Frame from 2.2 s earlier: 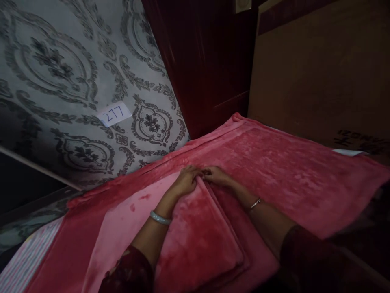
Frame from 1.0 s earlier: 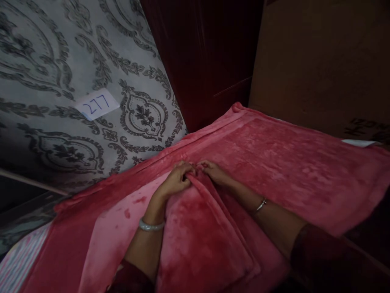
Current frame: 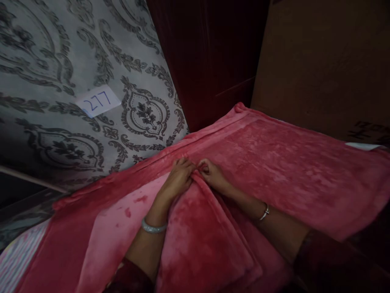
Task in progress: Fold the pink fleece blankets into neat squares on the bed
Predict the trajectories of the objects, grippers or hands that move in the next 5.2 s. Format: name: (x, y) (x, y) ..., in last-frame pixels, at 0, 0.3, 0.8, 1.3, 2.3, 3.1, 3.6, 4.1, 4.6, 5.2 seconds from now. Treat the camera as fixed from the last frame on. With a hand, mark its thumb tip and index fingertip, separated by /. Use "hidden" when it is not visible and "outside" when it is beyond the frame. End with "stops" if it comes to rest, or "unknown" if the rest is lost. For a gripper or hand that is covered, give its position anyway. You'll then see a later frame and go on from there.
folded pink fleece blanket: (168, 234) (167, 233) (166, 233) (167, 234) (168, 235) (169, 233) (167, 226) (161, 223) (161, 246) (163, 243)
left hand: (190, 175)/(198, 173) (189, 173)/(198, 171) (191, 174)/(197, 172) (190, 176)/(198, 168) (193, 166)/(192, 159) (197, 171)/(197, 168) (201, 170)/(200, 166) (203, 172)/(200, 164) (196, 277)/(196, 238) (146, 292)/(144, 258)
right hand: (194, 170)/(199, 168) (193, 169)/(200, 168) (196, 171)/(192, 175) (194, 191)/(186, 172) unknown

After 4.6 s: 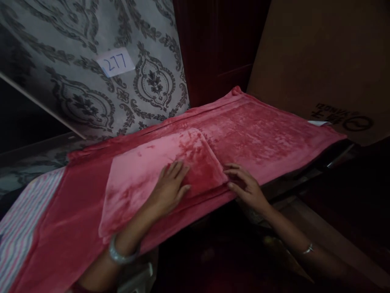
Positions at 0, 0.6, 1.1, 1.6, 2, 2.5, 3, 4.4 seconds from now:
left hand: (187, 186)/(189, 168) (152, 199)/(150, 184) (153, 198)/(150, 182) (155, 194)/(148, 176) (183, 207)/(182, 185) (194, 214)/(196, 191) (176, 212)/(175, 190) (161, 223)/(156, 203)
right hand: (227, 181)/(223, 174) (220, 181)/(218, 181) (219, 167)/(212, 158) (184, 184)/(174, 170) (180, 176)/(169, 169) (178, 146)/(176, 139) (162, 173)/(152, 163) (138, 164)/(134, 156)

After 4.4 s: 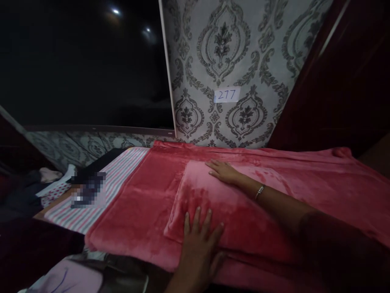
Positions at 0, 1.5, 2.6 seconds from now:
left hand: (216, 248)/(222, 224) (211, 192)/(211, 179) (218, 167)/(212, 160)
right hand: (207, 173)/(204, 163) (244, 171)/(240, 164) (253, 169)/(252, 169)

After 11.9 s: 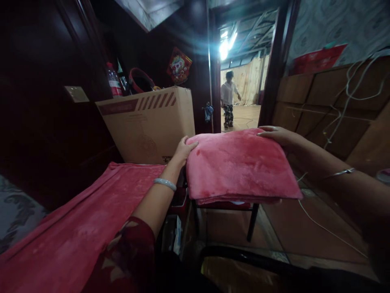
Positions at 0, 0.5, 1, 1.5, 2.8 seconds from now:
folded pink fleece blanket: (238, 163) (235, 164) (243, 168) (197, 190) hidden
left hand: (198, 142)/(189, 135) (199, 144)/(190, 132) (204, 152)/(192, 139) (145, 278)/(148, 240) unknown
right hand: (254, 134)/(253, 132) (252, 135)/(253, 129) (253, 136)/(260, 129) (196, 263)/(174, 247) outside

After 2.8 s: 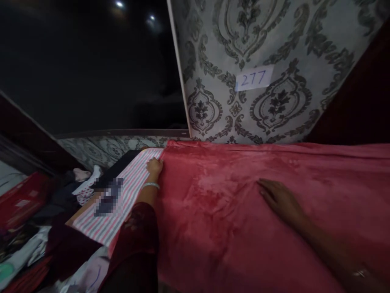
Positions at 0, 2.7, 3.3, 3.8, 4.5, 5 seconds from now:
left hand: (161, 160)/(156, 162) (154, 188)/(151, 181) (185, 176)/(181, 167) (182, 167)/(179, 160) (178, 151)/(177, 150) (195, 141)/(193, 140)
right hand: (261, 189)/(255, 182) (320, 292)/(297, 268) (260, 161)/(253, 157) (244, 163)/(242, 157) (243, 164)/(241, 158) (243, 161)/(241, 154)

